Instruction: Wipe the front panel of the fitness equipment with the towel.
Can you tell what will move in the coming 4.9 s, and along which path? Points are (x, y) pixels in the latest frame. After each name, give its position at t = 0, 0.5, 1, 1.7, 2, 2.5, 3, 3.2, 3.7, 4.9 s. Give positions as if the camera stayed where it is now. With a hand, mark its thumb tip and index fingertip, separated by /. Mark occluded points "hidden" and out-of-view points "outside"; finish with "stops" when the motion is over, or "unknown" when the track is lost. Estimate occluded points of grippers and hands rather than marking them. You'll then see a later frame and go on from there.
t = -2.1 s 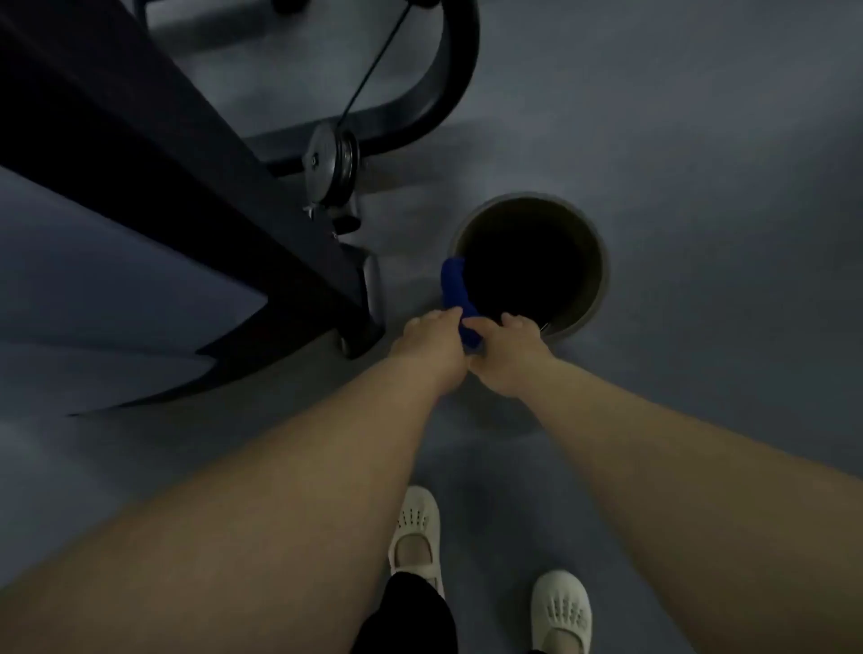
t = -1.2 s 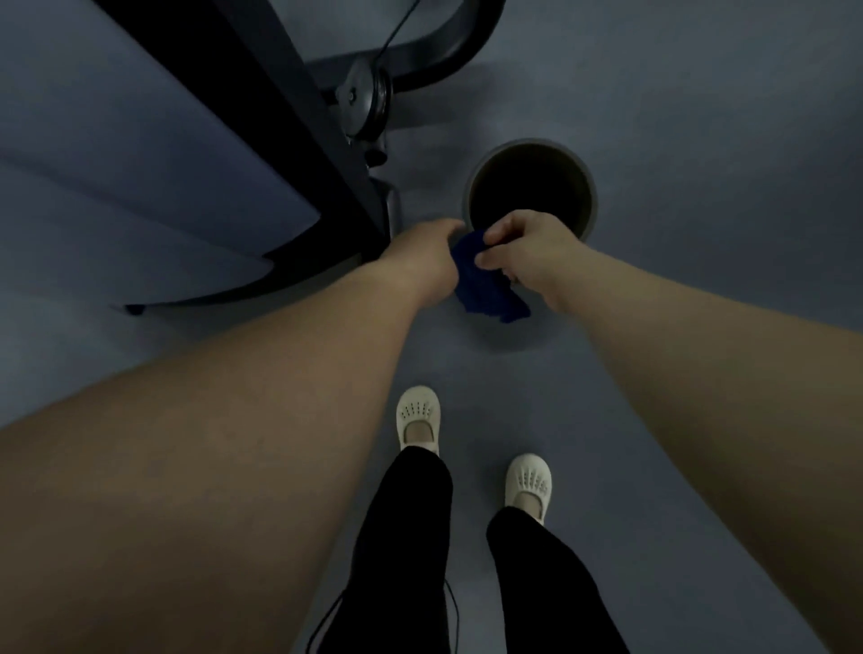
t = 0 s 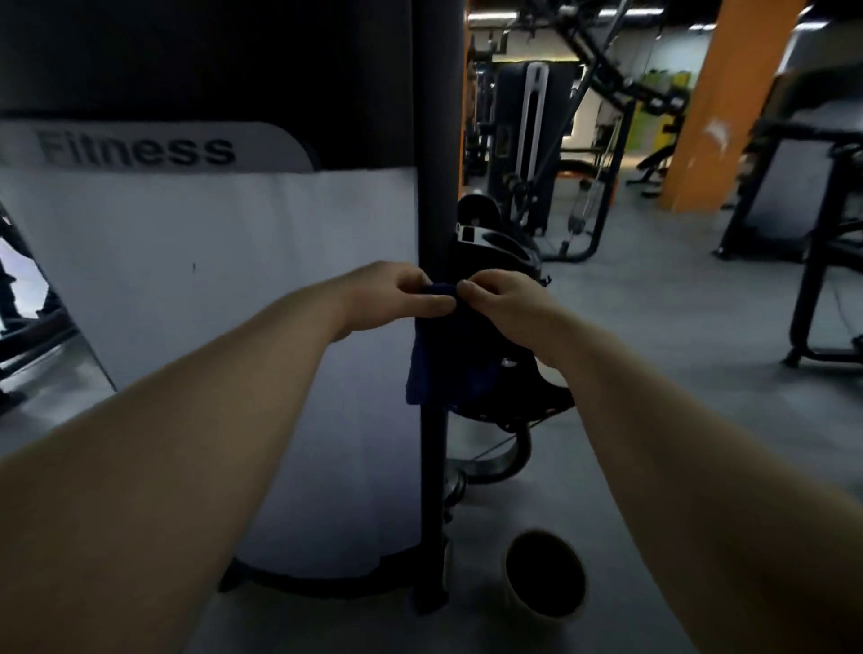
dark blue towel: (448, 348) (361, 321) (387, 238) (376, 203) (370, 200) (393, 199) (350, 204) (345, 191) (311, 211) (244, 214)
left hand: (455, 302)/(440, 302) (368, 298)/(382, 299) (394, 237)/(416, 213) (298, 232)/(307, 161) (299, 234)/(303, 161) (284, 252)/(284, 168) (274, 257)/(270, 173) (275, 257)/(268, 174) (258, 254)/(248, 182) (178, 256)/(183, 194)
right hand: (457, 281)/(454, 300) (372, 272)/(375, 254) (400, 209)/(400, 213) (361, 220)/(375, 184) (355, 216)/(369, 178) (384, 210)/(402, 175) (335, 229)/(342, 186) (330, 218)/(335, 173) (295, 235)/(303, 197) (229, 241)/(235, 196)

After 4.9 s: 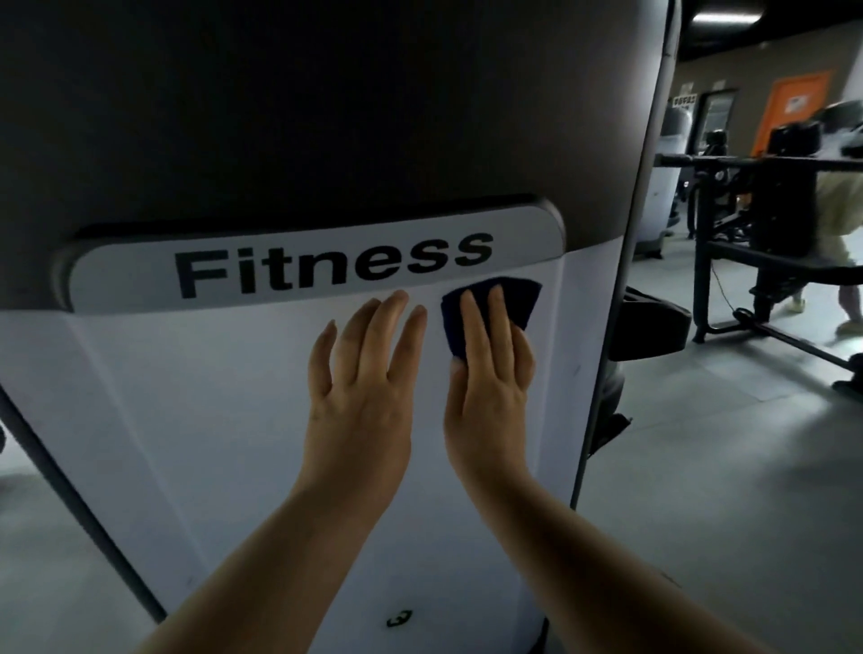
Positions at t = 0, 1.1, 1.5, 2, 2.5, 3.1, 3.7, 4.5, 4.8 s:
dark blue towel: (489, 321) (422, 343) (388, 349) (350, 322) (320, 365) (258, 356) (182, 349) (130, 376) (108, 366)
left hand: (383, 395)/(403, 307) (312, 411)/(330, 331) (288, 410)/(284, 335) (259, 417)/(244, 345) (215, 421)/(183, 349) (178, 419)/(135, 353) (75, 417)/(48, 350) (19, 425)/(19, 365) outside
right hand: (460, 359)/(474, 299) (399, 378)/(402, 322) (368, 388)/(367, 328) (337, 377)/(313, 302) (325, 421)/(273, 354) (277, 420)/(203, 354) (197, 408)/(124, 335) (122, 427)/(83, 355) (114, 421)/(54, 351)

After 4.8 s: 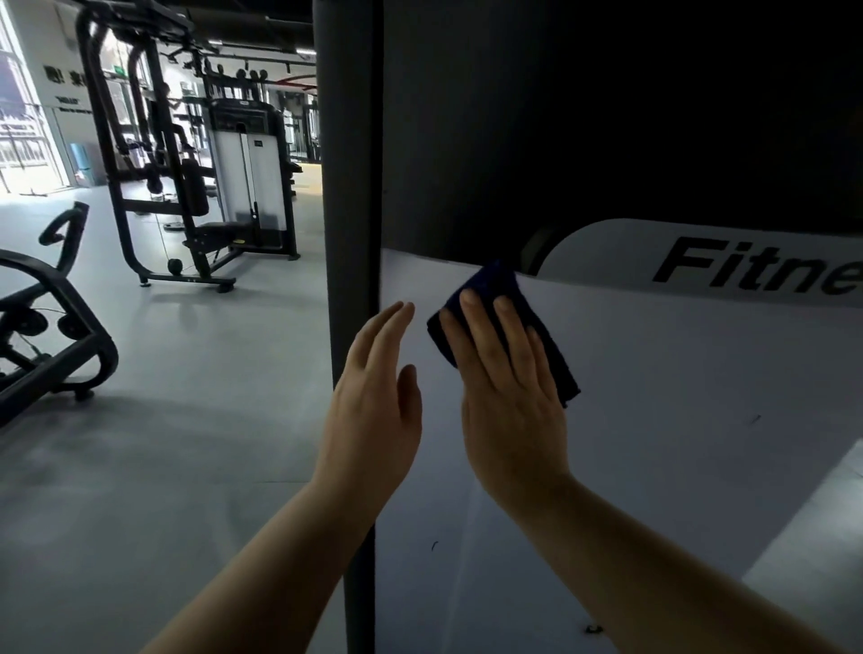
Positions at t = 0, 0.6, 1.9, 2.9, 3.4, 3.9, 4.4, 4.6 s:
dark blue towel: (498, 332) (440, 286) (475, 370) (562, 397) (625, 384) (665, 428) (731, 398) (733, 447)
left hand: (406, 368)/(403, 306) (400, 393)/(374, 333) (403, 446)/(385, 392) (484, 451)/(486, 381) (536, 443)/(533, 371) (590, 450)/(584, 378) (647, 462)/(652, 394) (668, 472)/(670, 404)
right hand: (478, 384)/(464, 309) (429, 338)/(391, 290) (467, 406)/(435, 360) (542, 426)/(533, 378) (605, 417)/(597, 371) (648, 452)/(639, 409) (715, 432)/(707, 387) (722, 468)/(709, 433)

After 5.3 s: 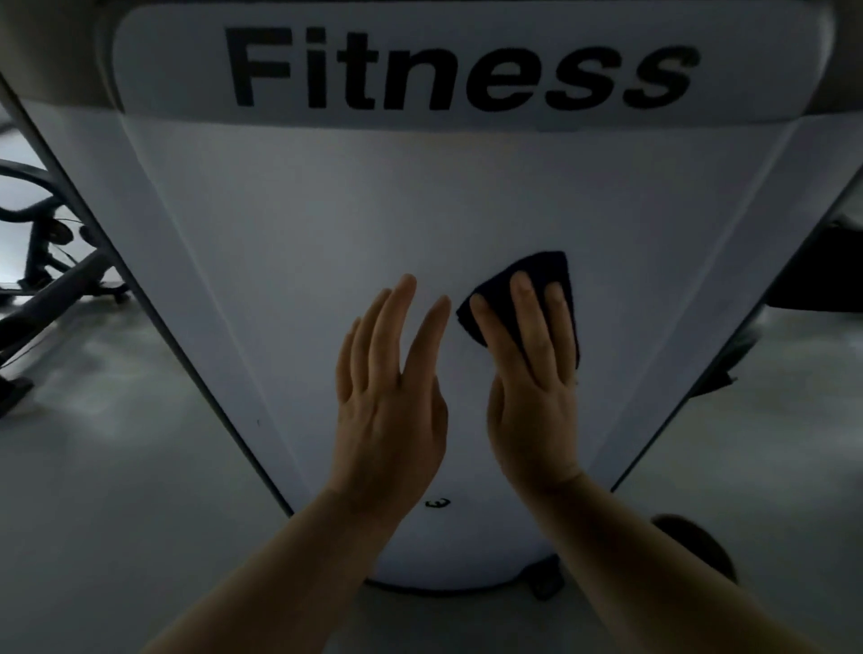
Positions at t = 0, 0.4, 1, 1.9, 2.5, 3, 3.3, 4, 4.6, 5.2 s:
dark blue towel: (526, 307) (529, 320) (505, 352) (548, 287) (593, 314) (625, 339) (641, 311) (761, 190) (799, 187) (831, 212)
left hand: (422, 379)/(432, 300) (421, 391)/(433, 300) (408, 388)/(426, 301) (455, 367)/(451, 292) (509, 359)/(499, 282) (542, 355)/(560, 268) (566, 355)/(587, 269) (660, 313)/(703, 209) (672, 308)/(728, 197) (682, 313)/(728, 212)
right hand: (508, 344)/(497, 295) (522, 359)/(509, 302) (493, 389)/(485, 334) (543, 318)/(523, 277) (578, 343)/(554, 306) (618, 357)/(588, 327) (630, 349)/(635, 302) (733, 269)/(759, 179) (759, 258)/(810, 161) (789, 257)/(845, 164)

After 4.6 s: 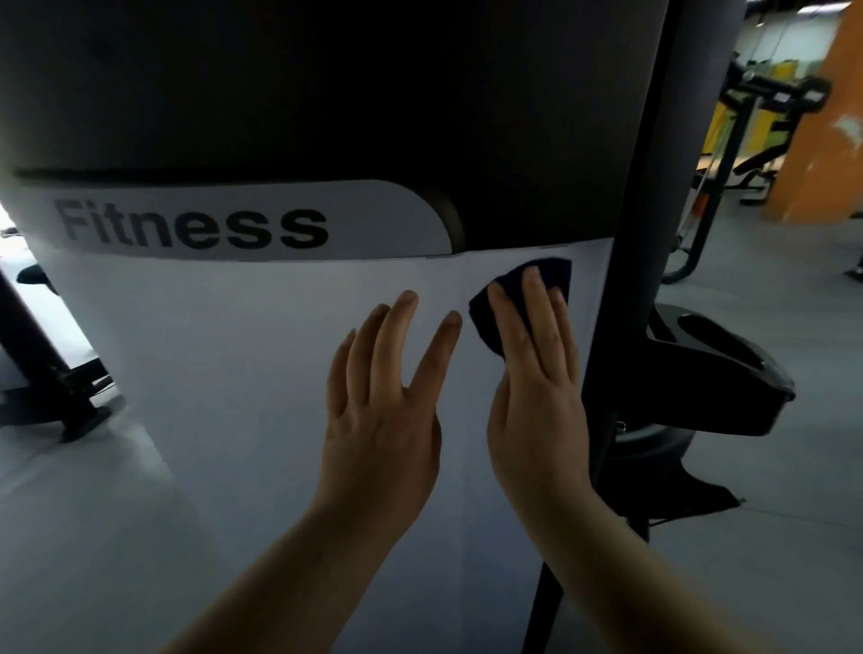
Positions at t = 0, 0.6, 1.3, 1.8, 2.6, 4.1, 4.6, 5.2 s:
dark blue towel: (522, 306) (558, 330) (566, 393) (524, 423) (501, 457) (478, 367) (503, 354) (544, 395)
left hand: (419, 406)/(435, 313) (439, 412)/(452, 325) (455, 471)/(445, 386) (448, 481)/(445, 393) (438, 489)/(432, 404) (420, 440)/(408, 357) (442, 463)/(437, 383) (453, 476)/(459, 393)
right hand: (511, 367)/(508, 286) (540, 369)/(548, 289) (563, 420)/(565, 355) (533, 473)/(519, 410) (518, 505)/(492, 442) (488, 412)/(466, 351) (511, 396)/(496, 333) (531, 421)/(545, 371)

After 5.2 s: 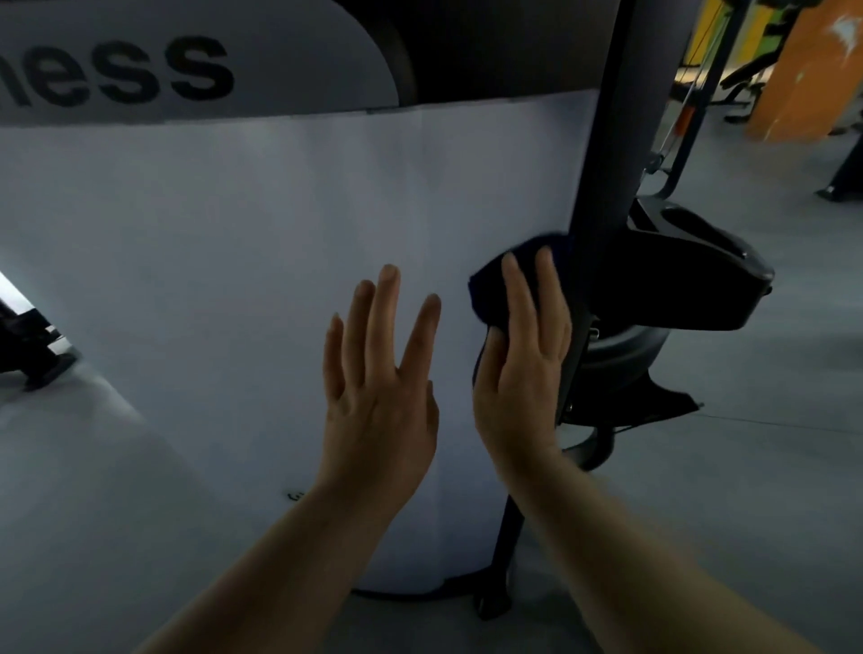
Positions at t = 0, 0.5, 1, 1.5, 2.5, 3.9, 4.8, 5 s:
dark blue towel: (516, 293) (513, 363) (503, 411) (475, 403) (402, 410) (320, 363) (242, 348) (225, 347)
left hand: (420, 383)/(422, 293) (430, 396)/(447, 321) (418, 422)/(443, 357) (383, 400)/(431, 365) (323, 412)/(363, 371) (241, 422)/(251, 356) (182, 424)/(179, 359) (177, 420)/(167, 354)
right hand: (502, 322)/(517, 266) (499, 381)/(518, 326) (500, 420)/(528, 367) (469, 405)/(514, 365) (402, 411)/(431, 367) (325, 405)/(292, 353) (268, 389)/(227, 337) (250, 392)/(209, 340)

